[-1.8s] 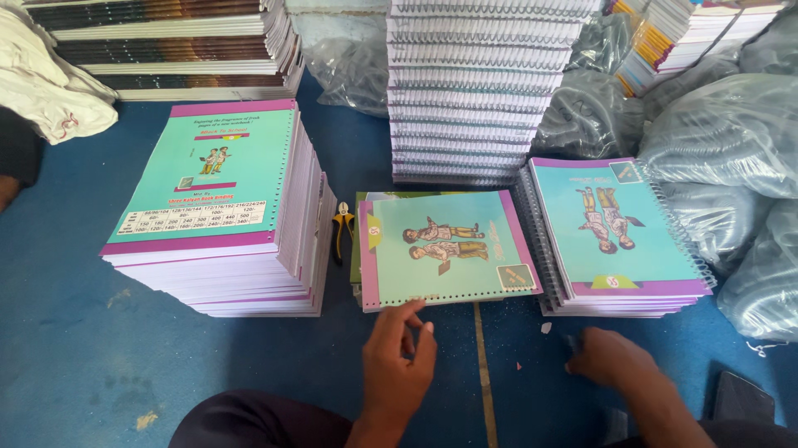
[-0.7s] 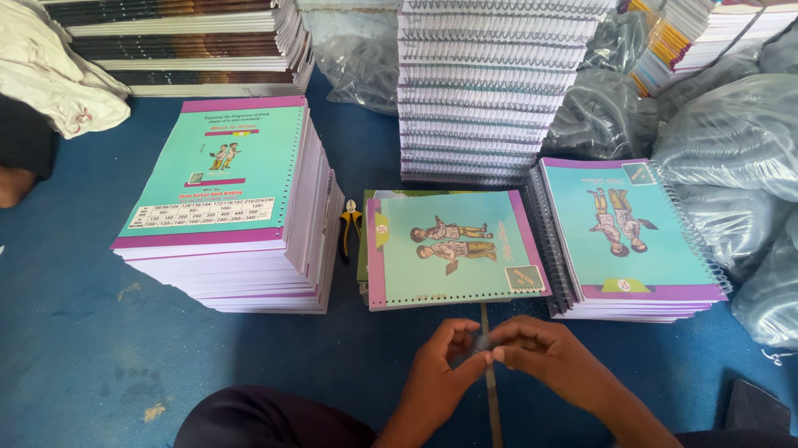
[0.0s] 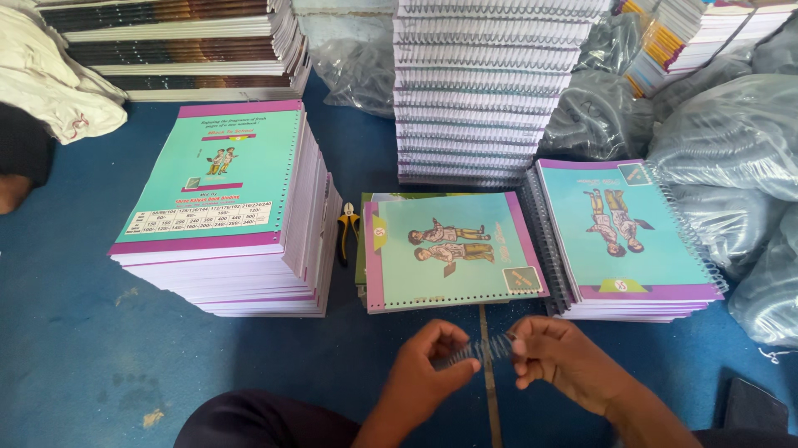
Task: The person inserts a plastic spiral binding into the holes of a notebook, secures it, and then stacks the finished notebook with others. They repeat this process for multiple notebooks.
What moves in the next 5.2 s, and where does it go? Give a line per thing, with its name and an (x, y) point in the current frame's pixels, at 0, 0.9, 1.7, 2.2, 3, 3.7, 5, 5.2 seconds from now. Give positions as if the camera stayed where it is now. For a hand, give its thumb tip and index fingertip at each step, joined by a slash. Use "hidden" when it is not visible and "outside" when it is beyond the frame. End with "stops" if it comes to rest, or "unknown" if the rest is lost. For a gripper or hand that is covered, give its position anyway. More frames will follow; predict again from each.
clear plastic spiral coil: (480, 351) (440, 340) (475, 338) (442, 341) (374, 318) (445, 320) (476, 329) (489, 317)
left hand: (476, 366)/(466, 345) (433, 336)/(440, 347) (470, 348)/(469, 346) (417, 325)/(426, 331) (317, 318)/(326, 317) (421, 321)/(428, 327) (477, 351)/(453, 332) (460, 346)/(449, 340)
right hand: (517, 340)/(519, 349) (557, 306)/(551, 316) (498, 336)/(499, 348) (535, 319)/(544, 330) (644, 289)/(640, 289) (552, 290)/(553, 301) (531, 307)/(526, 315) (565, 290)/(557, 292)

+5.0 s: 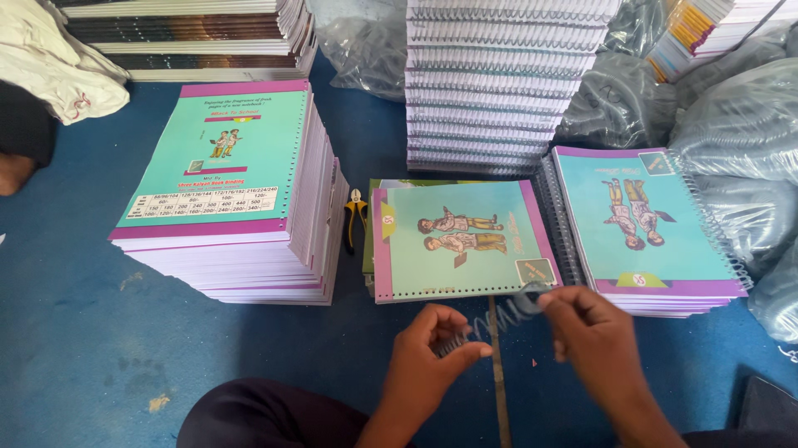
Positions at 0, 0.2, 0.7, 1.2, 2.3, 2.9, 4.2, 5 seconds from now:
clear plastic spiral coil: (489, 324) (502, 312) (470, 286) (469, 284) (472, 342) (491, 321) (480, 281) (490, 336)
left hand: (490, 347)/(465, 326) (472, 342)/(460, 334) (358, 290)/(363, 290) (341, 288)/(346, 285) (488, 341)/(477, 327) (494, 342)/(468, 319) (361, 284)/(370, 284) (503, 356)/(487, 343)
right hand: (546, 302)/(541, 310) (582, 286)/(574, 288) (614, 272)/(613, 283) (616, 274)/(615, 283) (484, 339)/(486, 319) (534, 307)/(528, 317) (606, 279)/(602, 290) (521, 316)/(517, 307)

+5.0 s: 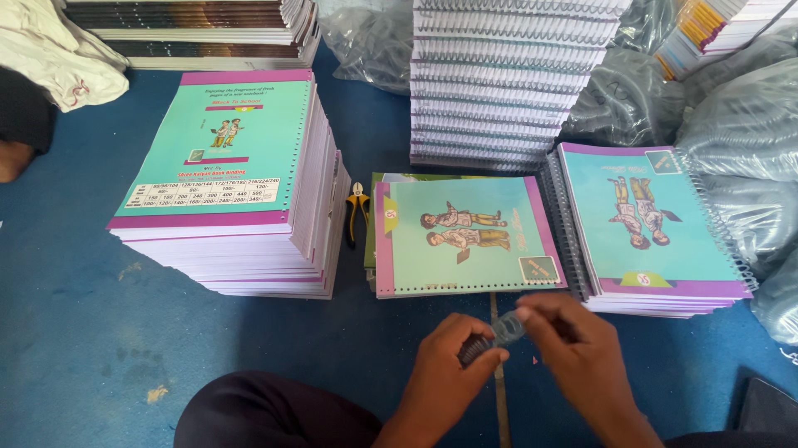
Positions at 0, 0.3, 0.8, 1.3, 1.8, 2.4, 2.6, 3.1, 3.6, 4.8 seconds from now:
clear plastic spiral coil: (494, 335) (481, 347) (493, 332) (500, 322) (525, 296) (487, 290) (480, 295) (479, 298) (498, 322) (478, 325)
left hand: (506, 356)/(490, 342) (502, 352)/(493, 337) (500, 347)/(471, 318) (487, 331)/(491, 334) (377, 289)/(384, 297) (251, 312)/(251, 316) (227, 325)/(228, 325) (222, 325)/(226, 326) (415, 327)/(427, 337) (439, 353)/(457, 329)
right hand: (525, 315)/(521, 306) (495, 341)/(497, 331) (520, 325)/(524, 340) (518, 325)/(521, 336) (612, 283)/(611, 295) (671, 278)/(671, 284) (684, 281)/(683, 286) (680, 284)/(677, 288) (564, 315)/(567, 331) (464, 360)/(473, 382)

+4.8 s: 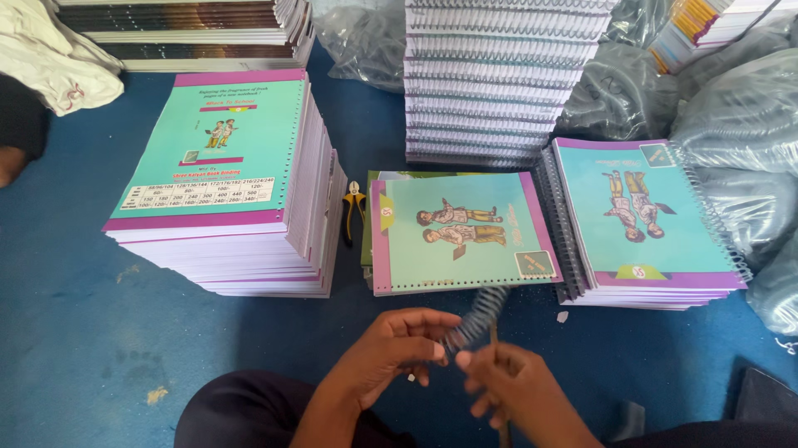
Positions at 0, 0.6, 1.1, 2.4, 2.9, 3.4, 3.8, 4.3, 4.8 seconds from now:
clear plastic spiral coil: (476, 320) (446, 332) (382, 315) (369, 321) (350, 315) (339, 306) (341, 305) (346, 305) (328, 350)
left hand: (438, 347)/(455, 324) (412, 346)/(426, 327) (380, 343)/(393, 296) (382, 331)/(378, 312) (362, 320)/(365, 296) (354, 307)/(351, 293) (356, 306)/(355, 292) (362, 304)/(363, 292) (359, 294)/(367, 305)
right hand: (462, 354)/(472, 376) (471, 332)/(458, 312) (383, 315)/(386, 329) (399, 321)/(428, 342) (377, 324)/(373, 324) (367, 313)/(360, 312) (369, 311)/(364, 314) (374, 303)/(367, 315) (376, 300)/(367, 311)

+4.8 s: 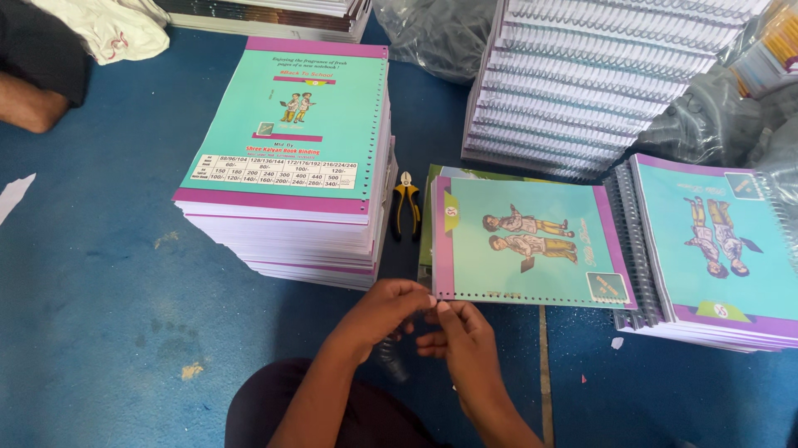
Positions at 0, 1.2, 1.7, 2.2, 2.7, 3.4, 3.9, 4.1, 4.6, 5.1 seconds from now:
clear plastic spiral coil: (391, 351) (393, 344) (399, 339) (399, 334) (395, 339) (387, 347) (413, 316) (417, 301) (414, 299) (388, 352)
left hand: (432, 297)/(434, 308) (431, 296)/(433, 291) (429, 290)/(436, 302) (429, 286)/(435, 304) (433, 293)/(434, 306) (429, 304)/(425, 291) (428, 301)/(424, 294) (426, 318)/(422, 293) (425, 309)/(425, 289) (432, 294)/(422, 294)
right hand: (445, 304)/(431, 314) (444, 297)/(428, 306) (443, 295)/(427, 312) (442, 291)/(437, 318) (450, 288)/(435, 309) (446, 290)/(431, 309) (442, 299)/(441, 302) stops

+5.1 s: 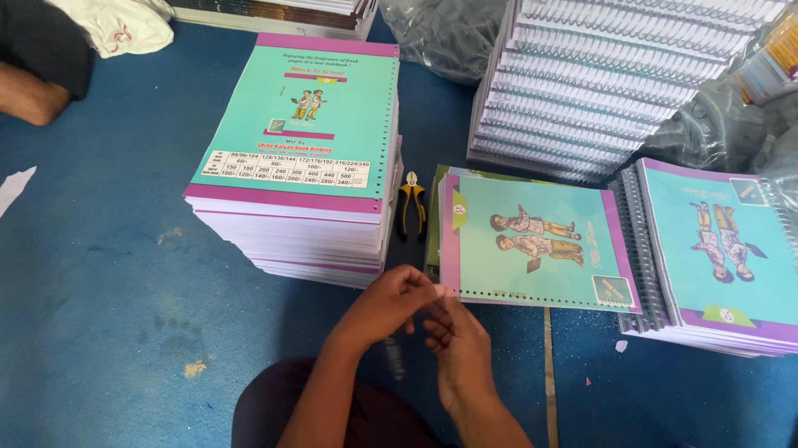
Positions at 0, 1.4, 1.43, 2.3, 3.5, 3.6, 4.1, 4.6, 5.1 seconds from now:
clear plastic spiral coil: (394, 351) (420, 302) (420, 302) (389, 348) (429, 301) (428, 308) (420, 303) (396, 350) (390, 348)
left hand: (439, 293)/(429, 293) (433, 316)/(427, 288) (434, 316)/(427, 290) (443, 292)/(432, 304) (432, 311)/(429, 298) (431, 299)/(431, 303) (437, 312)/(431, 302) (439, 288)/(427, 303) (442, 305)/(427, 291)
right hand: (453, 297)/(433, 301) (446, 294)/(441, 305) (447, 293)/(441, 305) (464, 292)/(444, 294) (458, 300)/(452, 296) (453, 300)/(450, 300) (472, 292)/(453, 298) (472, 290)/(456, 291) (457, 292)/(460, 286)

